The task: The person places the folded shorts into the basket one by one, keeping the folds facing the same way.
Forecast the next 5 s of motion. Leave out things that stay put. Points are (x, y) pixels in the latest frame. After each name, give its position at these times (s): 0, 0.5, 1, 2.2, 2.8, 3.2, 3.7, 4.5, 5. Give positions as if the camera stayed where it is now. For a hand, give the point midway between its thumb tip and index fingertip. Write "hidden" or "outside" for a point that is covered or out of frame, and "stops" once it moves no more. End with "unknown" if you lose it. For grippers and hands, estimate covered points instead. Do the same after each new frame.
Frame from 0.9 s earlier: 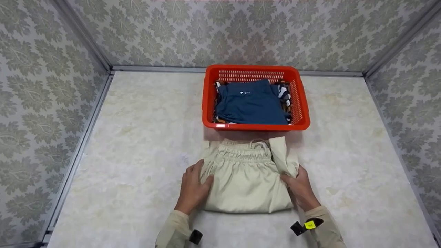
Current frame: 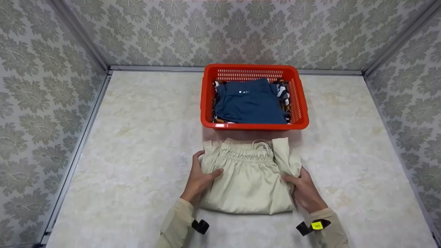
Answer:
folded beige shorts: (248, 178) (248, 178) (247, 179) (249, 179) (249, 179) (254, 173) (258, 161) (260, 136) (255, 102)
left hand: (209, 158) (211, 156) (221, 163) (220, 165) (220, 164) (221, 158) (224, 145) (226, 118) (228, 84)
right hand: (278, 165) (283, 156) (269, 161) (276, 162) (277, 162) (284, 157) (289, 145) (295, 120) (283, 84)

